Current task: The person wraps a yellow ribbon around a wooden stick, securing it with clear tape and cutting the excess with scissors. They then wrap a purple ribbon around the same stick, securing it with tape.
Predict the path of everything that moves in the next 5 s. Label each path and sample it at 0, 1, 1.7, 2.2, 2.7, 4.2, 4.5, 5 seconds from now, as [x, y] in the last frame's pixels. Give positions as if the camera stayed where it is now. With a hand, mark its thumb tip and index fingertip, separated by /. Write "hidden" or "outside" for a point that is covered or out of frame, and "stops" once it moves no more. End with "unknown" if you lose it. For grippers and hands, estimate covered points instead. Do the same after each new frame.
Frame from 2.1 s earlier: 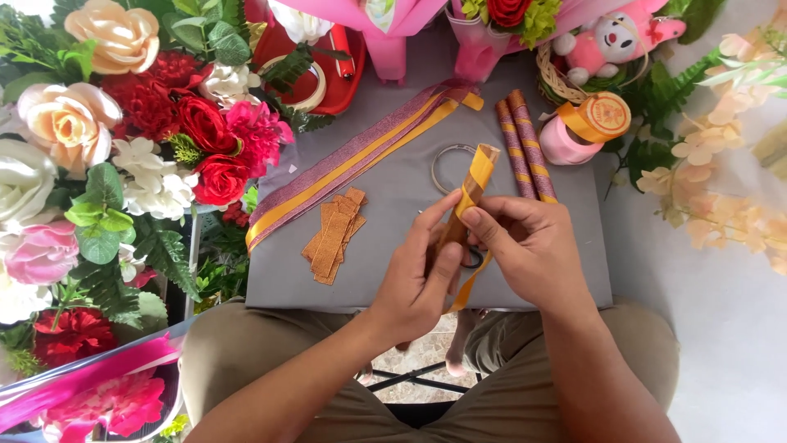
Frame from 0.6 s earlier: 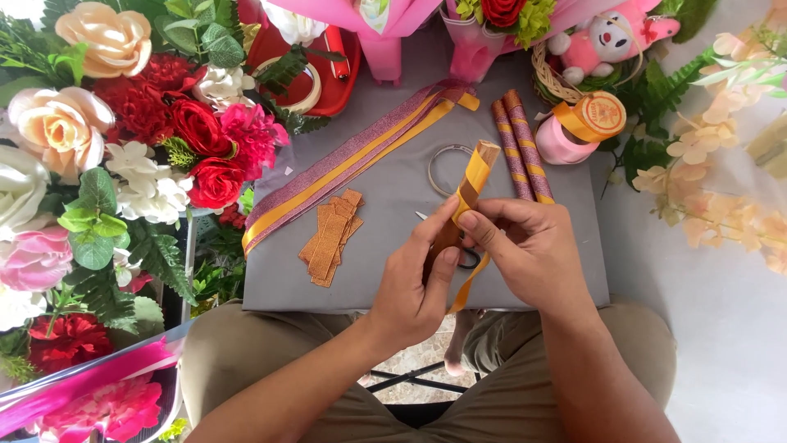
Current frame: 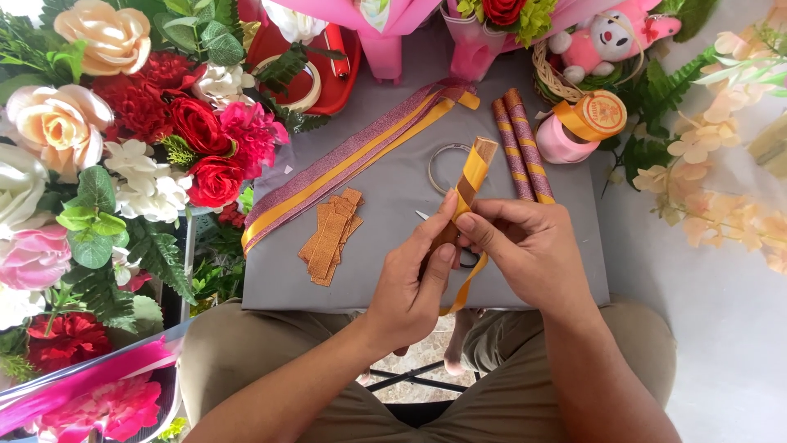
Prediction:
wooden stick: [444, 245] [446, 239] [446, 242] [448, 233] [449, 238] [461, 221] stops
right hand: [458, 218]/[454, 226] [463, 212]/[459, 219] [461, 217]/[455, 225] [463, 212]/[461, 217] [463, 220]/[458, 230] [472, 207]/[467, 213] [467, 210]/[464, 215] [469, 215]/[464, 225]

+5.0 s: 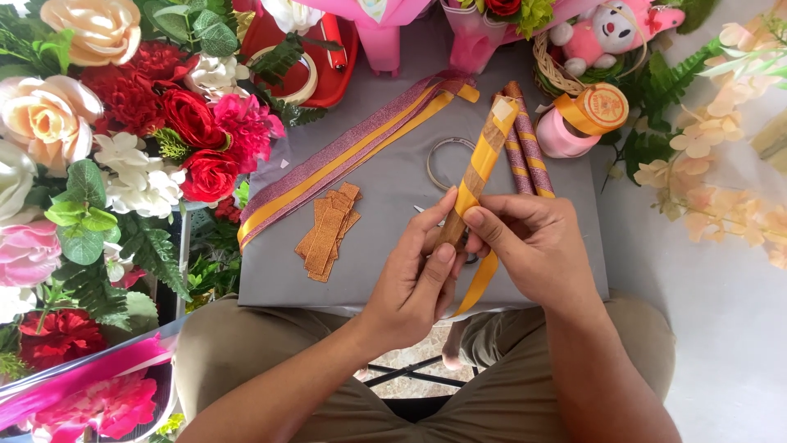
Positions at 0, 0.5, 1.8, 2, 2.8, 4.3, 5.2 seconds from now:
wooden stick: [461, 214] [456, 207] [464, 199] [462, 199] [470, 192] stops
yellow satin ribbon: [471, 188] [467, 180] [472, 178] [470, 178] [480, 173] [478, 163] [488, 161]

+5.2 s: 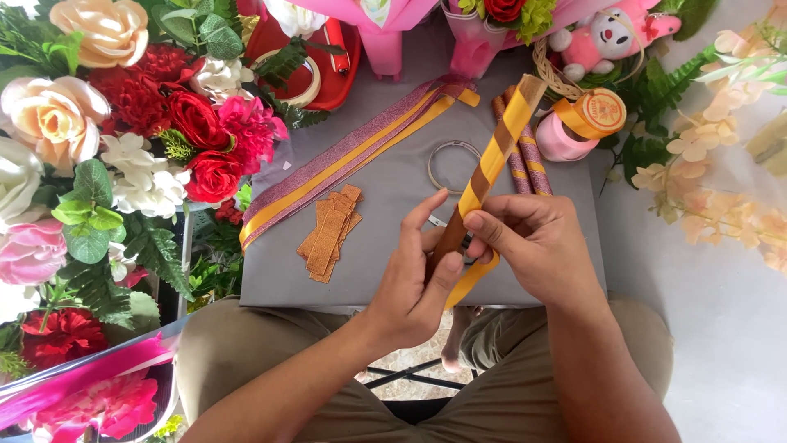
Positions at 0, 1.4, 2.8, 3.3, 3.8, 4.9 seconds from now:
wooden stick: [475, 194] [494, 174] [488, 170] [488, 178] [486, 172] [485, 160]
yellow satin ribbon: [489, 164] [508, 151] [494, 147] [497, 147] [492, 145] [489, 136]
left hand: [452, 258]/[442, 193] [451, 247]/[457, 251] [475, 263]/[467, 262] [474, 265]/[476, 273] [472, 272]/[454, 280] [473, 270]/[460, 276]
right hand: [465, 216]/[467, 233] [478, 205]/[477, 218] [475, 211]/[473, 208] [480, 216]/[475, 220] [477, 213]/[473, 212] [477, 212]/[472, 209]

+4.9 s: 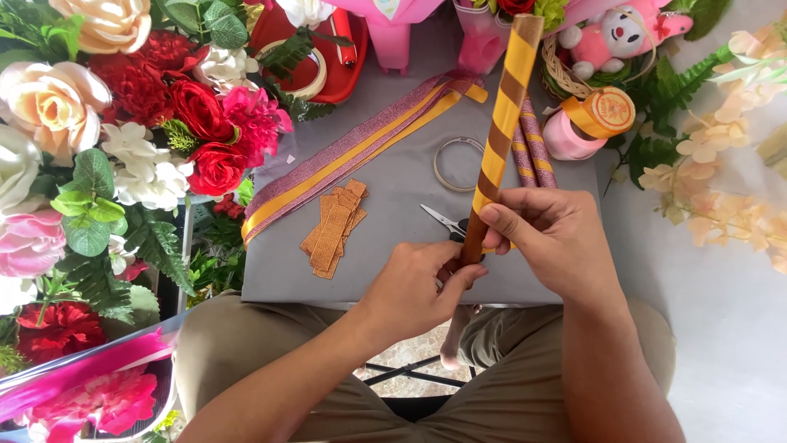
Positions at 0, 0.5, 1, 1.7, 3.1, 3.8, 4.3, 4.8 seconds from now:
wooden stick: [494, 158] [497, 154] [497, 154] [496, 144] [495, 144] [495, 140] [502, 142] [504, 138]
left hand: [479, 269]/[466, 275] [485, 269]/[478, 283] [492, 275]/[478, 274] [483, 275]/[476, 289] [482, 273]/[481, 282] [475, 262]/[473, 270] [479, 264]/[476, 275] [478, 262]/[472, 266]

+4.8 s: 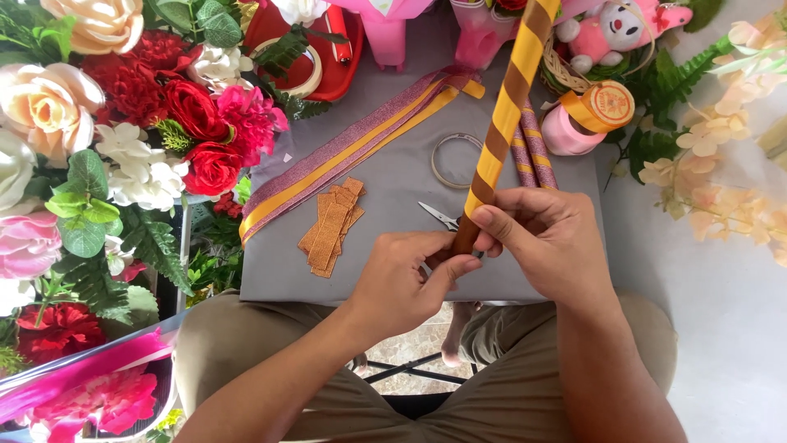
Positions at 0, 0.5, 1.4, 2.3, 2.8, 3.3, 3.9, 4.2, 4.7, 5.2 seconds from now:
wooden stick: [500, 132] [501, 127] [494, 120] [403, 157] [406, 157] [400, 154] [403, 146] [401, 152] [403, 153] [396, 137]
yellow satin ribbon: [507, 116] [504, 118] [496, 114] [400, 147] [404, 148] [399, 149] [401, 141] [401, 149] [403, 153] [396, 137]
left hand: [475, 258]/[469, 263] [468, 257]/[481, 268] [470, 250]/[480, 249] [432, 203]/[435, 197] [422, 197]/[443, 191] [426, 193]/[435, 190] [429, 195]/[431, 172] [426, 187]/[433, 186] [417, 191]/[436, 190] [428, 194]/[427, 195]
right hand: [476, 214]/[472, 213] [480, 218]/[476, 229] [476, 209]/[469, 212] [430, 256]/[424, 251] [427, 270]/[424, 271] [426, 262]/[423, 256] [426, 248]/[423, 248] [421, 255]/[417, 249] [423, 275]/[418, 268] [422, 251]/[416, 244]

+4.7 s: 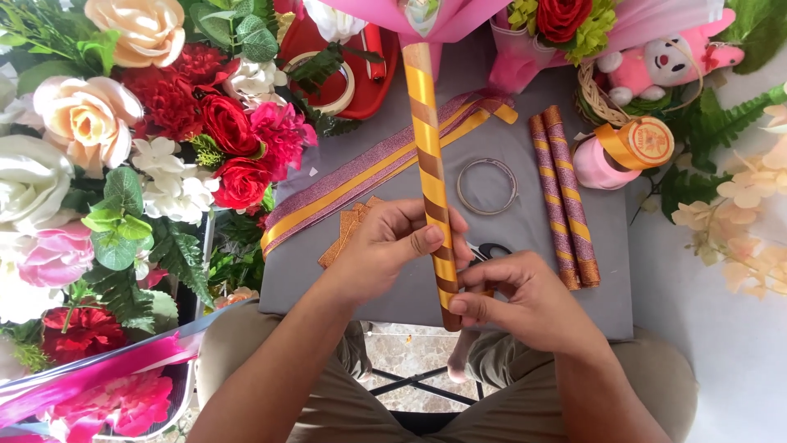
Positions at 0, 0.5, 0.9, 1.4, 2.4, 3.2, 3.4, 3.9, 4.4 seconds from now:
wooden stick: [434, 186] [428, 168] [425, 171] [417, 168] [370, 156] [363, 186] [333, 251] [341, 261] [342, 256]
yellow satin ribbon: [434, 186] [428, 168] [425, 171] [417, 168] [370, 156] [363, 186] [333, 251] [341, 261] [342, 256]
left hand: [448, 230]/[466, 228] [457, 230]/[456, 230] [453, 234]/[466, 233] [445, 241]/[464, 239] [414, 230]/[439, 226] [475, 302]/[482, 261] [431, 292]/[422, 267] [442, 285]/[433, 266] [444, 274]/[428, 259]
right hand: [445, 309]/[440, 301] [445, 285]/[440, 277] [451, 296]/[443, 284] [452, 301]/[447, 296] [464, 275]/[468, 287] [468, 264]/[485, 249] [442, 291]/[462, 279] [458, 276]/[463, 246] [481, 207]/[485, 207]

